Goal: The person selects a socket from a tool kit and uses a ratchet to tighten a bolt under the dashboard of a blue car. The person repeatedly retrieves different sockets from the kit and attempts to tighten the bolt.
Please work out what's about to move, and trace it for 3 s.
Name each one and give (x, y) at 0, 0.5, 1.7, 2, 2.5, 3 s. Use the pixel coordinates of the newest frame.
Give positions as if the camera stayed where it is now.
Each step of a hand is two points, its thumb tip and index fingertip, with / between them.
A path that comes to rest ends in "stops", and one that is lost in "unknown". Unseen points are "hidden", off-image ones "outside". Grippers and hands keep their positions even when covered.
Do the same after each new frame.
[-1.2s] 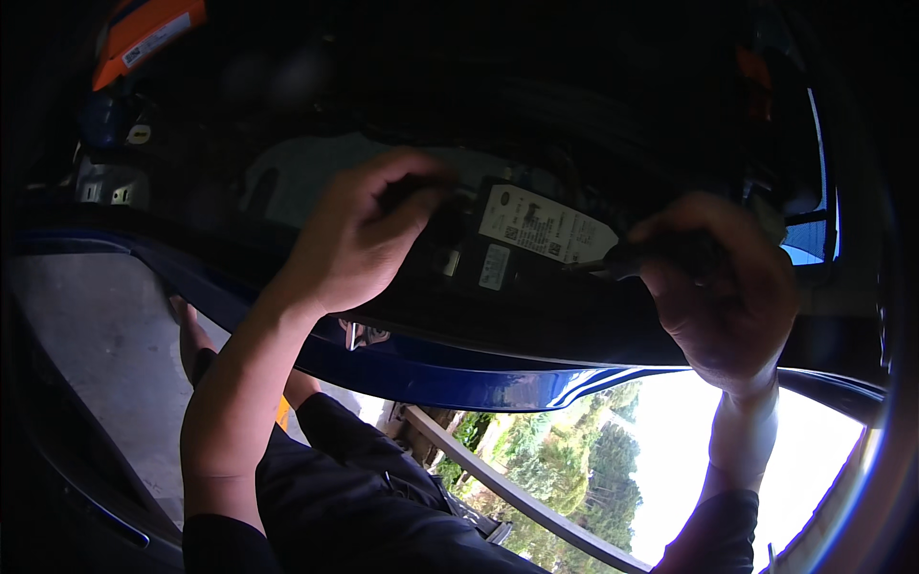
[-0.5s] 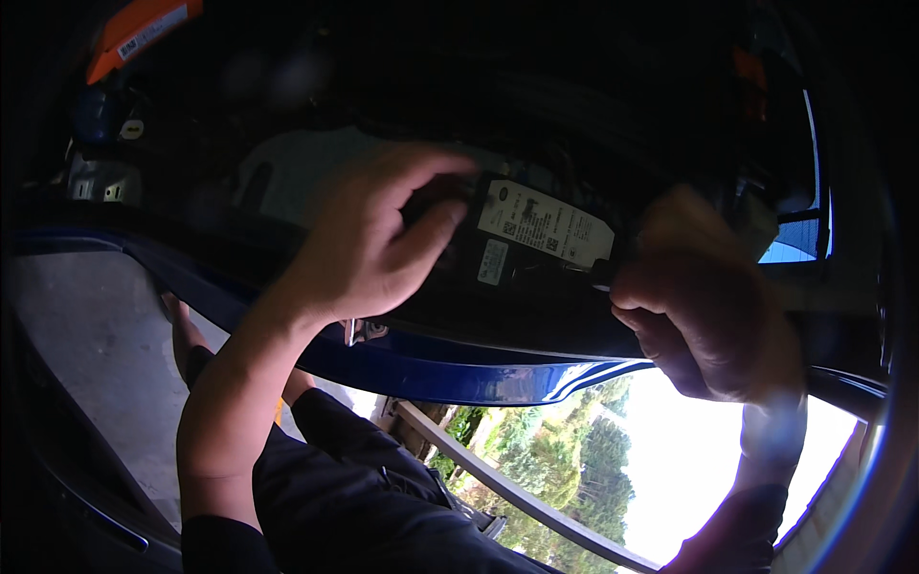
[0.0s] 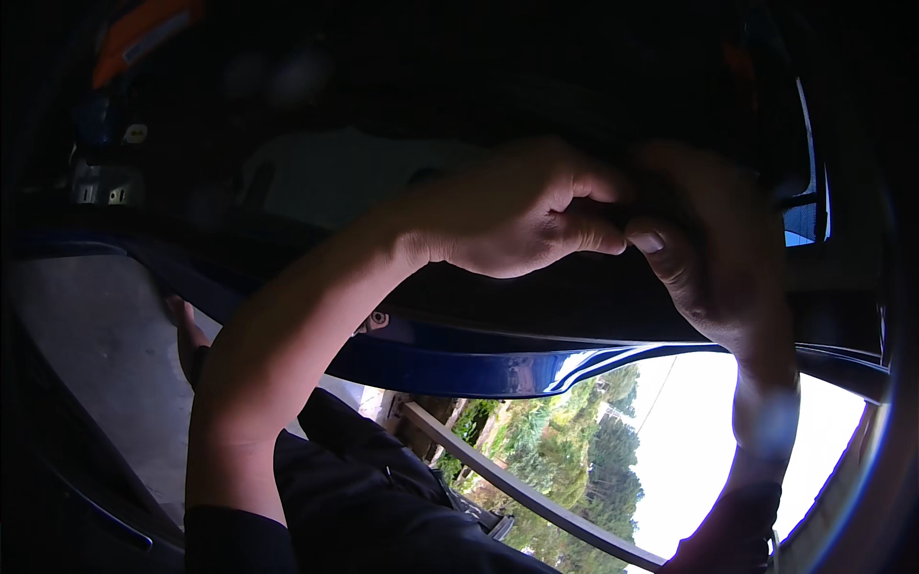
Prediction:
left hand: (626, 256)/(632, 229) (634, 275)/(624, 219) (609, 245)/(626, 212) (603, 228)/(579, 190) (601, 230)/(574, 215) (521, 193)/(499, 167)
right hand: (633, 226)/(636, 168) (646, 241)/(650, 203) (393, 457)/(382, 439) (381, 442)/(381, 425) (406, 458)/(403, 447) (424, 470)/(432, 465)

